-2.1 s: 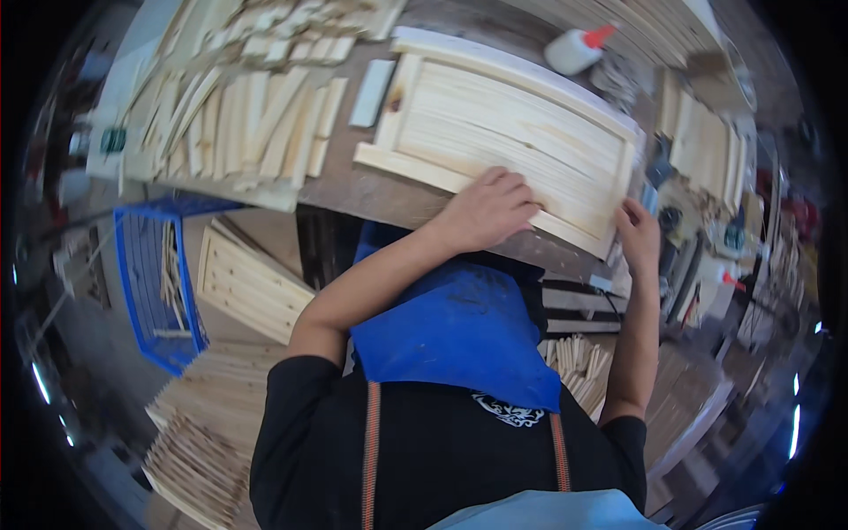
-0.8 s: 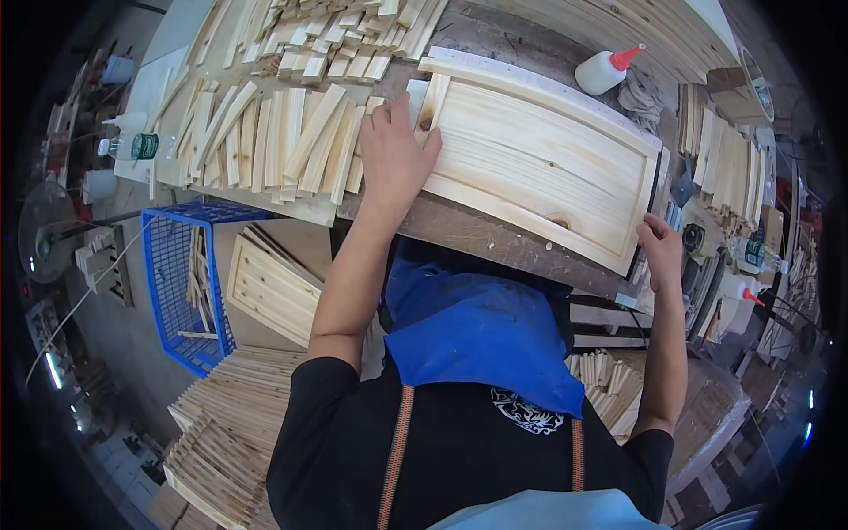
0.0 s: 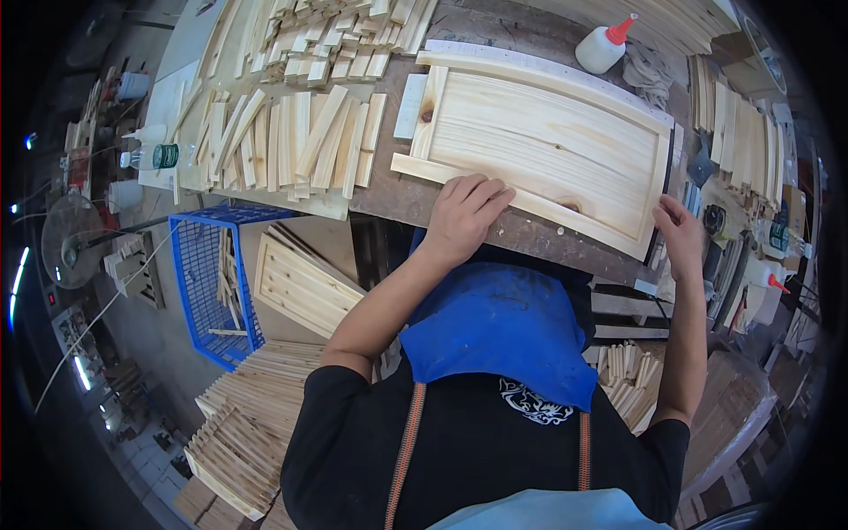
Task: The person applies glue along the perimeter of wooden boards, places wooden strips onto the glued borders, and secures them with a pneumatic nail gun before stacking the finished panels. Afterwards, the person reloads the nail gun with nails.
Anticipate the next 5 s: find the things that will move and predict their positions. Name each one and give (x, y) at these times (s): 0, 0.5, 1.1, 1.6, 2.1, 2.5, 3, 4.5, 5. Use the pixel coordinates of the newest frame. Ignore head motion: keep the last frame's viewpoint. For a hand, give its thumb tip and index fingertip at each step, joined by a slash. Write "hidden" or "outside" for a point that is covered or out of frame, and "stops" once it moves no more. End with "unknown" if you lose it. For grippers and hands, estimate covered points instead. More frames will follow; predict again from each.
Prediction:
olive-green pneumatic nail gun: (713, 236) (709, 232) (731, 230) (655, 126) (642, 113) (594, 89) (583, 66) (483, 66) (480, 96)
left hand: (501, 211)/(511, 194) (513, 195)/(527, 181) (505, 191)/(516, 177) (485, 192)/(497, 175) (476, 193)/(487, 179) (469, 199)/(479, 182) (458, 205)/(470, 189) (447, 219)/(454, 201) (447, 224)/(451, 208)
right hand: (658, 210)/(661, 198) (706, 255)/(726, 250) (726, 233)/(727, 231) (630, 119)/(641, 130) (608, 107)/(619, 115) (547, 90)/(561, 97) (530, 70)/(546, 76) (421, 93)/(435, 91) (408, 130)/(420, 125)

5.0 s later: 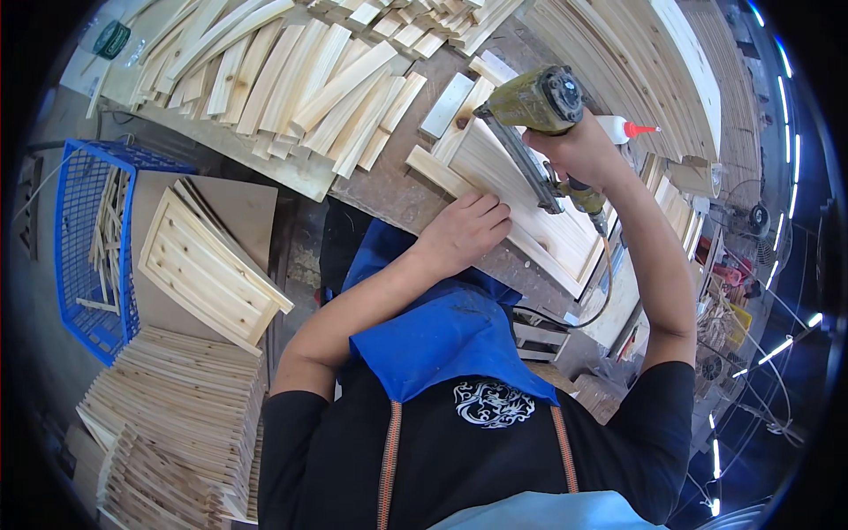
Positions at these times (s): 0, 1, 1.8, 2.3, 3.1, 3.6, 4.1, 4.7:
olive-green pneumatic nail gun: (541, 126) (493, 181) (589, 240) (590, 271) (594, 256) (625, 281) (624, 281) (652, 291)
left hand: (492, 238)/(503, 223) (479, 249)/(485, 237) (508, 256)/(516, 248) outside/(581, 519) (477, 214)/(479, 210) (502, 214)/(508, 210) (501, 209)/(510, 202) (716, 378)/(723, 341)
right hand: (523, 134)/(526, 133) (491, 202)/(487, 171) (577, 258)/(579, 231) (567, 277)/(572, 257) (571, 265)/(574, 242) (599, 290)/(603, 268) (598, 291)/(603, 270) (636, 298)/(651, 293)

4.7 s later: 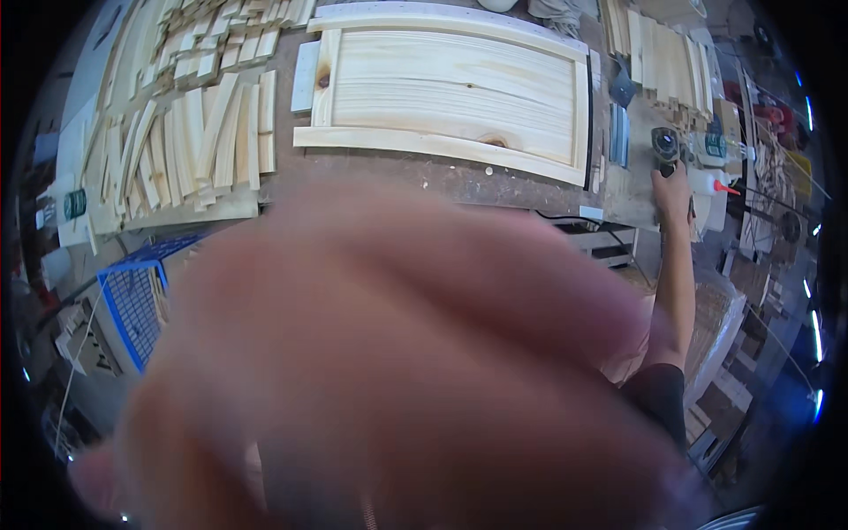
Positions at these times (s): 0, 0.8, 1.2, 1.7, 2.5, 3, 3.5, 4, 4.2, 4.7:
framed wooden panel: (450, 95) (462, 101) (479, 82) (130, 300) (237, 337) (226, 342) (219, 327) (232, 316) stops
left hand: (130, 395)/(361, 273) (459, 181)/(455, 139) (482, 177)/(450, 131) unknown
right hand: (653, 170)/(673, 158) (634, 188)/(650, 172) (571, 263)/(572, 254) (514, 225)/(511, 212) (563, 26)/(567, 6) (557, 14)/(565, 2) (567, 15)/(576, 4) unknown

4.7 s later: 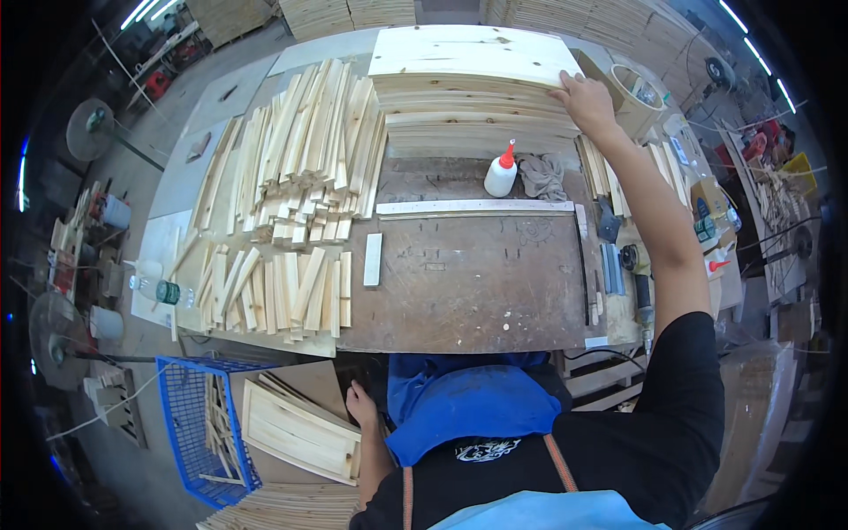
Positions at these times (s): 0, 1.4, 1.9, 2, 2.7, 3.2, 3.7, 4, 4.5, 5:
flat knotty pine board: (474, 56) (497, 281) (497, 256) (495, 254) (478, 267) stops
white glue bottle with red nozzle: (501, 175) (501, 175) (501, 175) (501, 175) (501, 175) (497, 175) (493, 225) (445, 263) (431, 283) (429, 281)
left hand: (353, 378)/(361, 389) (439, 325)/(423, 299) (446, 295)/(427, 272) (445, 293)/(426, 271) (429, 304)/(408, 283) (421, 311)/(399, 291) (412, 321)/(386, 297) (399, 324)/(372, 302) (398, 325)/(371, 305) unknown
right hand: (554, 87)/(566, 73) (565, 323)/(570, 305) (566, 296)/(570, 281) (565, 295)/(569, 280) (523, 173)/(490, 180) (491, 179)/(484, 175) (450, 260)/(462, 229) (418, 285)/(430, 258) (404, 301)/(414, 277) (403, 298)/(414, 278)

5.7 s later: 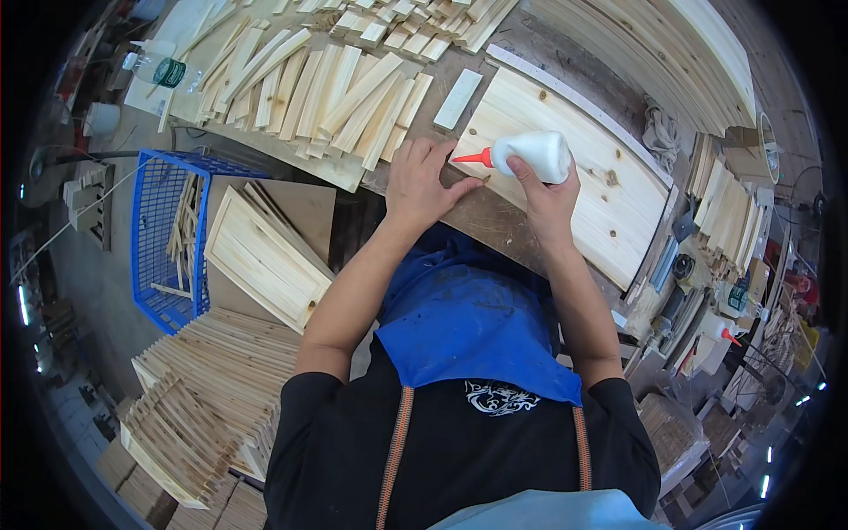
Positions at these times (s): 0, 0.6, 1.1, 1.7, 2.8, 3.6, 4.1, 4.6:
white glue bottle with red nozzle: (527, 155) (540, 132) (555, 103) (572, 69) (655, 134) (698, 192) (707, 222) (693, 262)
left hand: (476, 184)/(453, 144) (479, 182)/(456, 142) (484, 174)/(461, 137) (495, 169)/(476, 129) (515, 170)/(501, 133) (526, 174)/(515, 137) unknown
right hand: (512, 158)/(530, 140) (528, 129)/(547, 117) (551, 96)/(568, 88) (575, 60)/(591, 61) (671, 134)/(678, 134) (714, 195)/(716, 197) (722, 223)/(723, 226) (707, 262)/(711, 261)

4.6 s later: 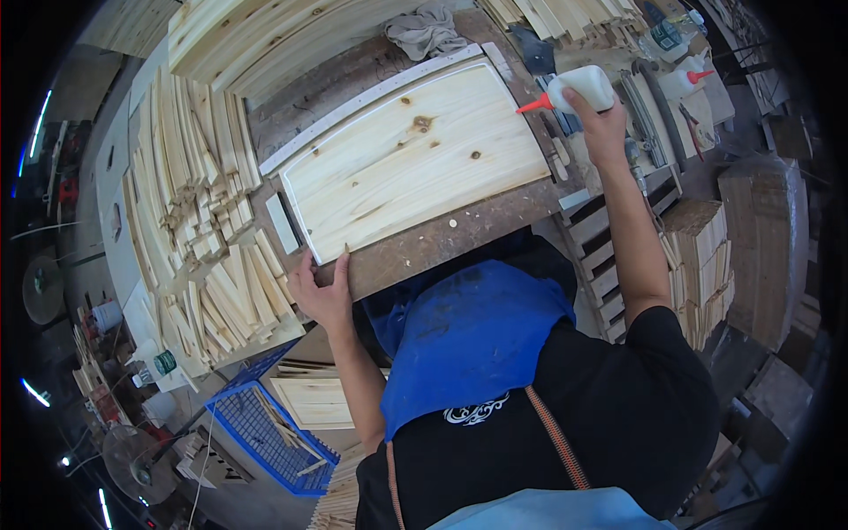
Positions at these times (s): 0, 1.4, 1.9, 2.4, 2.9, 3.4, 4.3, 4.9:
white glue bottle with red nozzle: (578, 91) (514, 187) (437, 219) (366, 248) (309, 279) (299, 237) (328, 63) (323, 46)
left hand: (343, 257)/(310, 251) (343, 270)/(310, 266) (338, 280)/(304, 274) (333, 289)/(301, 282) (327, 298)/(294, 291) (324, 296)/(287, 288) (206, 215)/(193, 211) (211, 146)/(194, 150)
right hand: (566, 91)/(575, 79) (502, 194)/(516, 165) (430, 227)/(439, 195) (364, 259)/(370, 226) (312, 288)/(314, 258) (288, 239)/(297, 215) (350, 61)/(322, 73) (442, 170)/(413, 192)

